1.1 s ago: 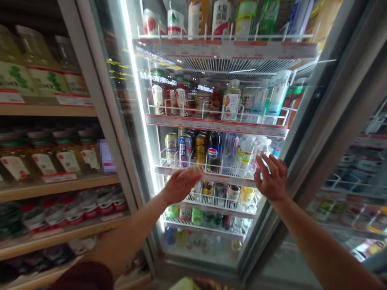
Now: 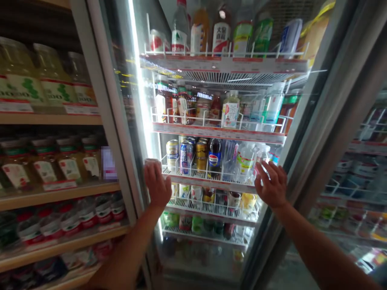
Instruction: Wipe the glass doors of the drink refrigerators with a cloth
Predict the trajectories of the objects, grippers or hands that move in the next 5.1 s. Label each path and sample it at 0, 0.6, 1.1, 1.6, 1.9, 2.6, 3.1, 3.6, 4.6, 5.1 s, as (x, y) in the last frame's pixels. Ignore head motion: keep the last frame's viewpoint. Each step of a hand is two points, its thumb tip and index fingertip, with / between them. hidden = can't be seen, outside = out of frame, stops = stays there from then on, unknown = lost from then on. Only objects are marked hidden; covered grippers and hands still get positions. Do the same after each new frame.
small beige cloth: (152, 167) (226, 188) (225, 157) (233, 173) (231, 182) (262, 162) (261, 160) (222, 177) (190, 195) (198, 181)
left hand: (175, 183)/(167, 171) (213, 189)/(227, 183) (219, 175)/(232, 165) (222, 186)/(232, 179) (209, 195)/(214, 185) (169, 175)/(164, 161) stops
right hand: (258, 175)/(258, 165) (258, 175)/(258, 164) (257, 176)/(257, 164) (240, 191)/(233, 183) (228, 193)/(220, 187) (258, 178)/(260, 167) (255, 177)/(258, 166) (228, 188)/(222, 179) (191, 200)/(186, 194) (200, 190)/(194, 183)

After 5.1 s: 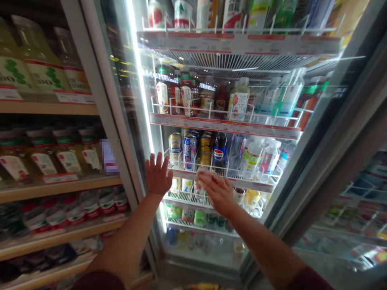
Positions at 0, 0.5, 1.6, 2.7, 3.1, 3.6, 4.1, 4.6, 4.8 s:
small beige cloth: (203, 177) (207, 135) (238, 202) (226, 176) (222, 174) (238, 156) (229, 144) (199, 143) (190, 136)
right hand: (205, 186)/(198, 179) (208, 150)/(202, 141) (247, 206)/(240, 200) (229, 189)/(224, 179) (227, 185)/(221, 174) (238, 171)/(234, 159) (228, 163)/(224, 149) (201, 155)/(198, 139) (192, 148)/(185, 134)

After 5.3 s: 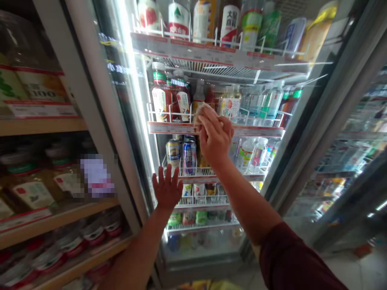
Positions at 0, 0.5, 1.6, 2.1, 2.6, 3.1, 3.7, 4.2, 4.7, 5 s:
small beige cloth: (203, 115) (225, 161) (263, 154) (275, 147) (261, 150) (221, 147) (178, 95) (180, 2) (212, 63) (237, 76)
right hand: (198, 137)/(193, 125) (226, 169)/(220, 163) (262, 165)/(259, 158) (274, 156)/(273, 149) (257, 158)/(259, 150) (228, 151)/(221, 140) (180, 116)/(170, 101) (179, 44)/(163, 14) (211, 86)/(201, 61) (231, 103)/(222, 84)

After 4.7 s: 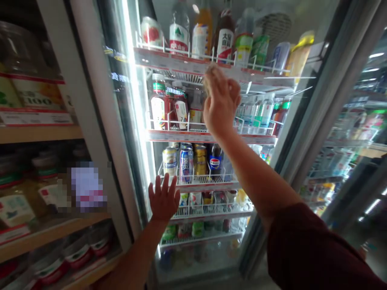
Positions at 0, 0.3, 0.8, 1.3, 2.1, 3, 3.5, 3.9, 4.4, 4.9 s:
small beige cloth: (211, 78) (234, 90) (251, 127) (233, 173) (256, 180) (226, 126) (189, 98) (148, 69) (153, 27) (207, 74)
right hand: (209, 98)/(201, 76) (229, 113)/(219, 96) (248, 141)/(243, 126) (243, 174)/(237, 164) (253, 189)/(255, 178) (237, 133)/(229, 117) (204, 105)/(188, 88) (175, 68)/(151, 48) (177, 47)/(153, 16) (209, 103)/(199, 83)

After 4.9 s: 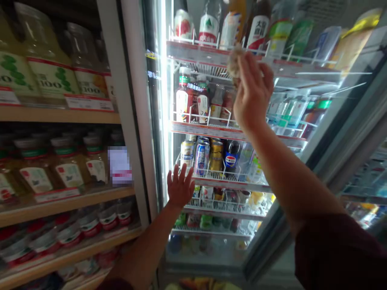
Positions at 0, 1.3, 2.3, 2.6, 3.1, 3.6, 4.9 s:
small beige cloth: (236, 64) (200, 160) (273, 113) (291, 126) (299, 75) (297, 60) (226, 131)
left hand: (193, 180)/(192, 169) (207, 168)/(202, 158) (263, 139)/(279, 125) (273, 141)/(295, 136) (285, 97)/(299, 83) (280, 85)/(299, 66) (214, 129)/(219, 118)
right hand: (234, 96)/(226, 73) (273, 191)/(287, 182) (267, 196)/(279, 188) stops

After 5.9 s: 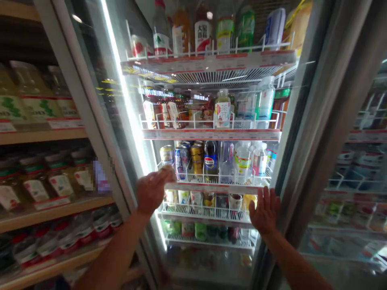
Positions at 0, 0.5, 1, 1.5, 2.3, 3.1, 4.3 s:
small beige cloth: (167, 173) (129, 178) (182, 177) (215, 188) (190, 149) (168, 62) (172, 141)
left hand: (166, 185)/(172, 175) (150, 194)/(142, 180) (180, 191)/(183, 179) (198, 189)/(208, 180) (181, 157)/(190, 145) (175, 88)/(183, 71) (162, 146)/(174, 142)
right hand: (252, 199)/(261, 189) (252, 200)/(261, 190) (253, 200)/(261, 190) (253, 200)/(261, 190) (252, 200)/(261, 190) (250, 182)/(257, 169) (252, 170)/(268, 156)

